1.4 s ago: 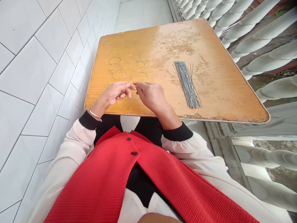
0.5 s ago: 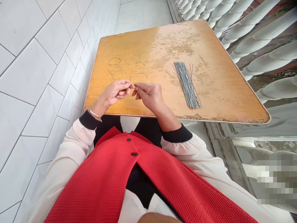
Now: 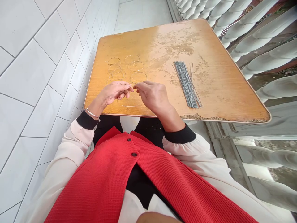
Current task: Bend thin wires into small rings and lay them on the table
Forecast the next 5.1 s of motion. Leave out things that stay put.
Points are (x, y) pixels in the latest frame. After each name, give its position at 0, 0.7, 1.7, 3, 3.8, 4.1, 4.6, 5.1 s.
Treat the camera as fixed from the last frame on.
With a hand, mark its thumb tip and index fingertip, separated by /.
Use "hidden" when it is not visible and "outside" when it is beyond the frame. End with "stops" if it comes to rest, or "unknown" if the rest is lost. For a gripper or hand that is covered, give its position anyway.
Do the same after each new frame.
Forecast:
thin wire bent into a ring: (133, 87) (139, 87) (133, 83) (136, 84) (135, 75) (136, 72) (137, 83) (134, 82)
left hand: (132, 85)/(132, 92) (125, 77)/(124, 85) (129, 82)/(122, 86) (129, 75)/(128, 80) (125, 82)/(119, 90) (124, 80)/(125, 84) (131, 84)/(132, 81) (127, 79)/(131, 81)
right hand: (138, 88)/(132, 91) (154, 78)/(149, 78) (139, 81)/(138, 87) (144, 83)/(147, 89) (144, 81)/(143, 84) (145, 80)/(143, 82) (142, 82)/(141, 84) (137, 80)/(138, 83)

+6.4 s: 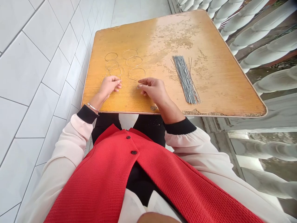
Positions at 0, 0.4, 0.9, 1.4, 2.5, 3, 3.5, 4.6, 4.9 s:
thin wire bent into a ring: (130, 79) (125, 83) (126, 83) (125, 83) (127, 87) (126, 86) (126, 85) (133, 83) (133, 84)
left hand: (120, 81)/(121, 83) (116, 87)/(118, 83) (117, 94)/(116, 96) (117, 94)/(117, 98) (117, 93)/(119, 95) (116, 95)/(117, 99) (119, 89)/(120, 90) (129, 89)/(131, 89) (130, 89)/(131, 89)
right hand: (138, 86)/(137, 83) (137, 92)/(132, 91) (136, 91)/(135, 94) (134, 91)/(134, 96) (133, 89)/(130, 90) (129, 82)/(128, 79) (129, 87)/(130, 87) (141, 70)/(140, 78) (140, 70)/(140, 75)

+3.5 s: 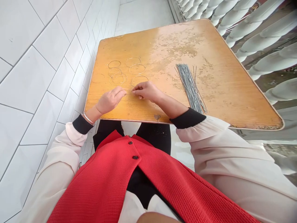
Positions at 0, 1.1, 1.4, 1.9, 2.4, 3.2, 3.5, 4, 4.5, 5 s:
thin wire bent into a ring: (129, 92) (137, 91) (137, 92) (137, 91) (134, 95) (129, 82) (130, 82) (134, 86) stops
left hand: (122, 96)/(124, 97) (133, 97)/(134, 97) (133, 97)/(135, 97) (132, 99)/(133, 101) (131, 99)/(132, 100) (132, 100)/(134, 101) (132, 102)/(136, 98) (129, 83)/(125, 88) (128, 85)/(129, 85) (125, 85)/(127, 91)
right hand: (132, 94)/(133, 94) (144, 79)/(143, 86) (143, 79)/(143, 83) (140, 82)/(142, 85) (137, 87)/(136, 90) (140, 85)/(138, 91) (140, 87)/(137, 93) (138, 91)/(135, 96) (141, 89)/(138, 94) (138, 92)/(138, 93)

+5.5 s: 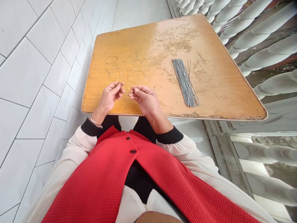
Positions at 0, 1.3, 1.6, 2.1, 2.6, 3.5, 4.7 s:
thin wire bent into a ring: (128, 83) (128, 91) (127, 92) (129, 83) (128, 82) (124, 91) (127, 93)
left hand: (122, 82)/(124, 85) (123, 91)/(124, 91) (123, 93)/(123, 91) (123, 93)/(122, 92) (124, 93)/(123, 92) (122, 94)/(123, 93) (121, 90)/(120, 91)
right hand: (131, 88)/(133, 89) (127, 95)/(127, 93) (128, 94)/(128, 92) (142, 73)/(137, 86) (140, 74)/(135, 88) (126, 107)/(121, 82) (127, 88)/(129, 93)

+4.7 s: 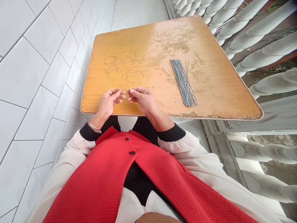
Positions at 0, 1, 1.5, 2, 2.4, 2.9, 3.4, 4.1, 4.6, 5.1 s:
thin wire bent into a ring: (126, 93) (122, 87) (120, 88) (118, 92) (116, 87) (113, 86) stops
thin metal wire: hidden hidden hidden hidden hidden hidden hidden (188, 70) (198, 86) (205, 96)
left hand: (120, 90)/(119, 91) (116, 101)/(120, 94) (114, 102)/(117, 97) unknown
right hand: (126, 88)/(128, 93) (132, 93)/(130, 92) (127, 100)/(121, 100) (126, 98)/(123, 100) (120, 93)/(119, 96) (124, 89)/(120, 80) (115, 94)/(113, 85) (185, 84)/(187, 78) (200, 89)/(198, 86) (206, 93)/(199, 92)

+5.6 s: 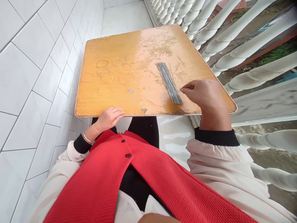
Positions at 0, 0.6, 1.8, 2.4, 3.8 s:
thin metal wire: (181, 90) (179, 90) (133, 89) (124, 86) (118, 66)
left hand: (122, 116)/(125, 114) (120, 110)/(122, 108) (113, 85)/(114, 80) (106, 84)/(108, 87) (109, 74)/(110, 79)
right hand: (185, 93)/(184, 92) (185, 91)/(181, 93) (153, 95)/(154, 98) (139, 90)/(139, 94) (126, 77)/(127, 81)

